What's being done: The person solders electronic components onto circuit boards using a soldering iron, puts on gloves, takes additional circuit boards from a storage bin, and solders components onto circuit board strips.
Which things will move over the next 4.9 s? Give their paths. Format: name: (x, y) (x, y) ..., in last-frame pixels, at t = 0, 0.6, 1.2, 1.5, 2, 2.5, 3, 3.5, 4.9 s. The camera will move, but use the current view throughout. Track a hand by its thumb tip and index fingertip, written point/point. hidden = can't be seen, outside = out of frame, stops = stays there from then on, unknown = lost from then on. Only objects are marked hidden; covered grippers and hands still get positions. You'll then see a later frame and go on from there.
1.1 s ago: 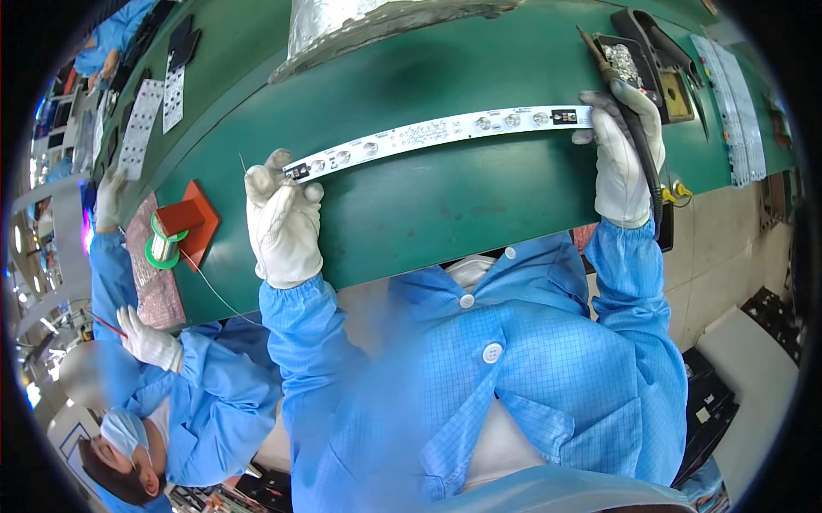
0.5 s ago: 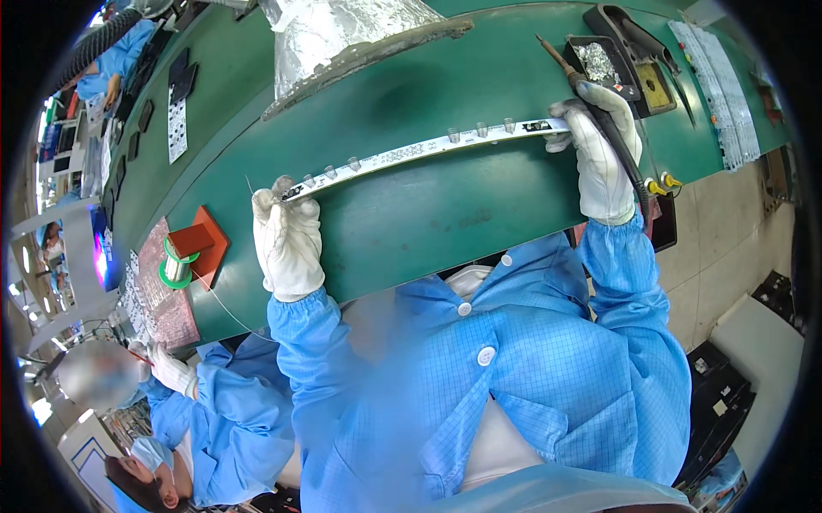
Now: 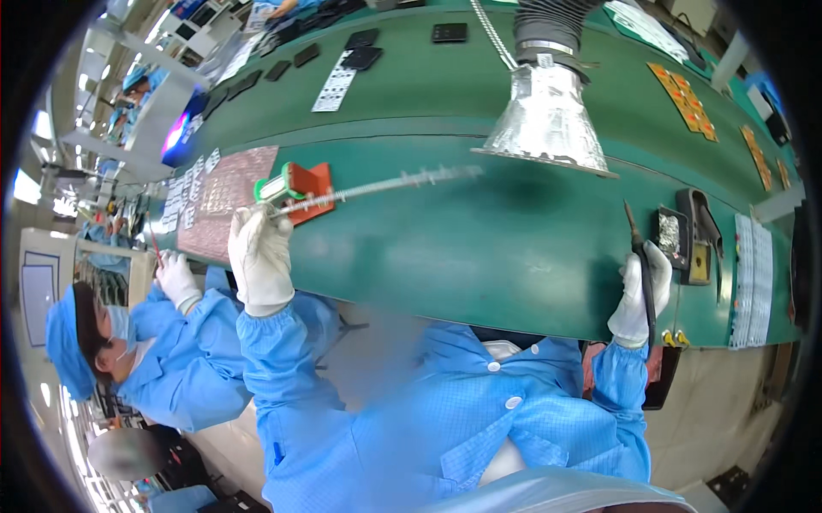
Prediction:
long narrow white LED circuit strip: (379, 187) (422, 65) (368, 91) (389, 230) (585, 288) (739, 269) (729, 250) hidden hidden
soldering iron with black handle: (641, 260) (631, 260) (632, 260) (651, 271) (647, 323) (732, 325) (728, 294) (751, 266) (710, 107)
thin solder wire: (421, 126) (427, 91) (446, 122) (462, 151) (496, 220) (537, 249) (536, 257) (551, 265) (599, 261)
left hand: (268, 212)/(261, 204) (417, 101)/(412, 103) (328, 112)/(321, 113) (250, 264)/(243, 262) (521, 245)/(508, 242) (537, 257)/(520, 251) (537, 261)/(522, 257) (553, 277)/(529, 264) (588, 273)/(569, 258)
right hand: (634, 257)/(644, 242) (624, 253)/(632, 241) (626, 252)/(633, 239) (638, 259)/(642, 240) (621, 330)/(639, 315) (729, 318)/(736, 312) (724, 298)/(728, 286) (746, 263)/(752, 249) (707, 93)/(705, 78)

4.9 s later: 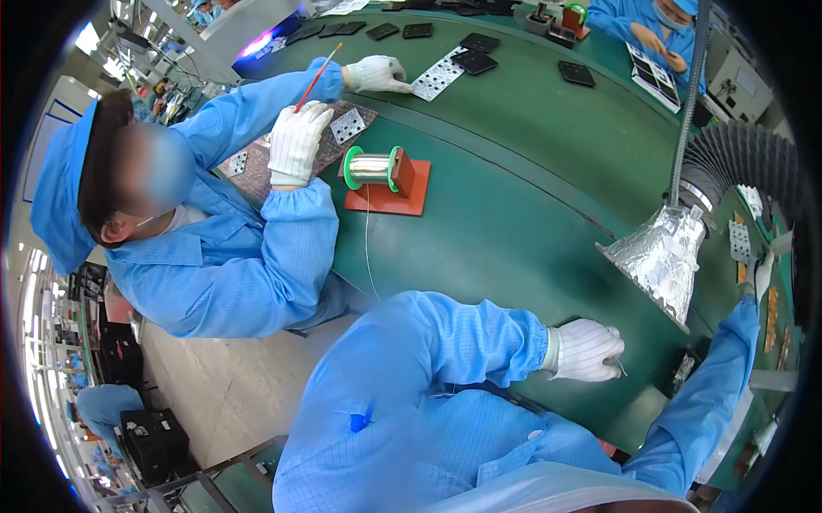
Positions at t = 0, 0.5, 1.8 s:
soldering iron with black handle: (753, 267) (705, 419) (654, 389)
wide white circuit board panel: (740, 240) (672, 358) (575, 323)
left hand: (610, 373)/(600, 355) (608, 362)/(600, 339) (536, 323)/(535, 301)
right hand: (756, 255)/(761, 242) (697, 405)/(713, 391) (650, 384)/(661, 381)

